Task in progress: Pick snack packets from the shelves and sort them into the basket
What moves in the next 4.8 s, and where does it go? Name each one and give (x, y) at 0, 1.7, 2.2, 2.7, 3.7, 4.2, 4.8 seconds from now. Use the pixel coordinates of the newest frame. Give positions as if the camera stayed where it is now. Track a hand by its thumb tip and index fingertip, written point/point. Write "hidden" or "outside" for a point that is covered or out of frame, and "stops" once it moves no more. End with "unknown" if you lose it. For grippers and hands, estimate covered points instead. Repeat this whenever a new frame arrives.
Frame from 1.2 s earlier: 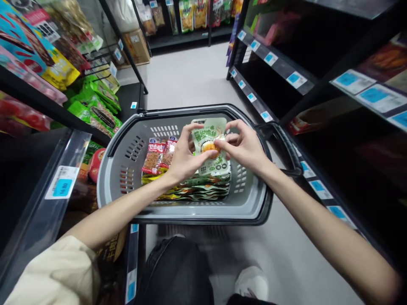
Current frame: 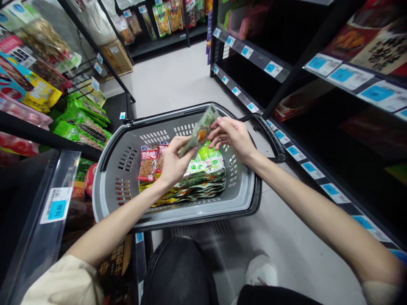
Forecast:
pale green chicken snack packet: hidden hidden hidden hidden (204, 164) (210, 139) (209, 145)

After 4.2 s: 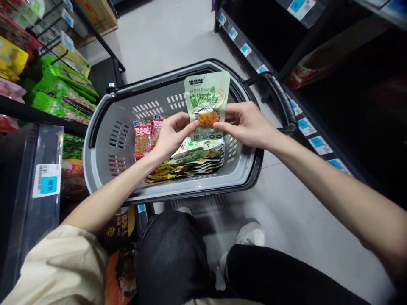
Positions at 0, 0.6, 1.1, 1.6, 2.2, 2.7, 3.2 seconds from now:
pale green chicken snack packet: (207, 107) (206, 113) (205, 115) (205, 115) (168, 100) (180, 103) (207, 109)
left hand: (202, 124)/(196, 126) (201, 122)/(196, 124) (200, 121)/(194, 125) (200, 122)/(194, 125) (182, 105)/(185, 116) (185, 103)/(187, 121) (194, 120)/(189, 118)
right hand: (212, 126)/(208, 119) (209, 133)/(204, 122) (210, 132)/(203, 123) (211, 132)/(204, 125) (204, 140)/(206, 139) (206, 140)/(206, 139) (211, 126)/(205, 113)

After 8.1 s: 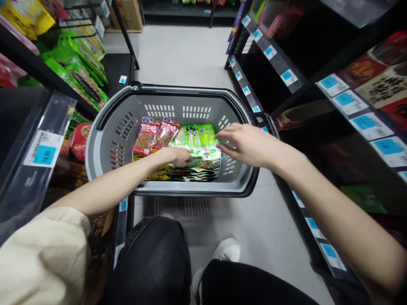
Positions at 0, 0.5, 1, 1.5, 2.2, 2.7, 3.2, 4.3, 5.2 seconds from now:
pale green chicken snack packet: hidden hidden (196, 162) (197, 158) (224, 125) (221, 130) (217, 131) (217, 133) (221, 128)
left hand: (188, 164)/(187, 164) (181, 165)/(174, 164) (177, 165)/(177, 164) (185, 155)/(187, 156) (217, 140)/(211, 128) (216, 131)/(208, 131) (213, 125)/(203, 131) (219, 128)/(205, 133) (214, 131)/(207, 113)

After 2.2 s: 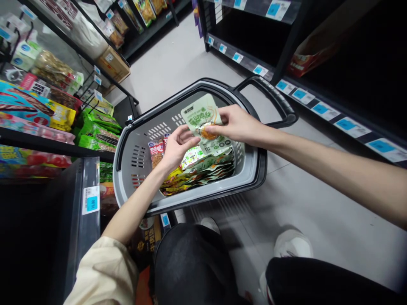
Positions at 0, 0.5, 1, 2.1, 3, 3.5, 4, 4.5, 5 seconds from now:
pale green chicken snack packet: (203, 121) (201, 129) (198, 131) (198, 134) (200, 127) (200, 125) (194, 138) (197, 144) (199, 144)
left hand: (201, 139)/(197, 129) (195, 133)/(194, 134) (189, 129)/(188, 136) (193, 130)/(190, 137) (193, 133)/(182, 119) (201, 140)/(195, 119) (195, 137)/(199, 133) (202, 142)/(199, 138) (205, 143)/(203, 138)
right hand: (200, 133)/(203, 132) (197, 129)/(202, 134) (195, 130)/(199, 133) (195, 132)/(201, 137) (197, 122)/(202, 126) (198, 120)/(200, 123) (197, 143)/(199, 135) (199, 135)/(208, 111) (199, 136)/(207, 119)

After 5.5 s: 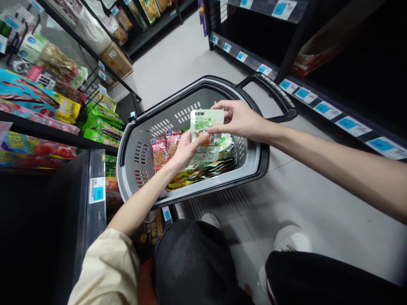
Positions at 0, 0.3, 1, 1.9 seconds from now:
pale green chicken snack packet: (205, 136) (206, 136) (206, 135) (202, 112)
left hand: (212, 134)/(208, 132) (212, 134)/(208, 129) (210, 132)/(207, 126) (206, 131)/(203, 121)
right hand: (207, 136)/(208, 117) (206, 135)/(212, 122) (204, 132)/(211, 124) (214, 113)/(212, 109)

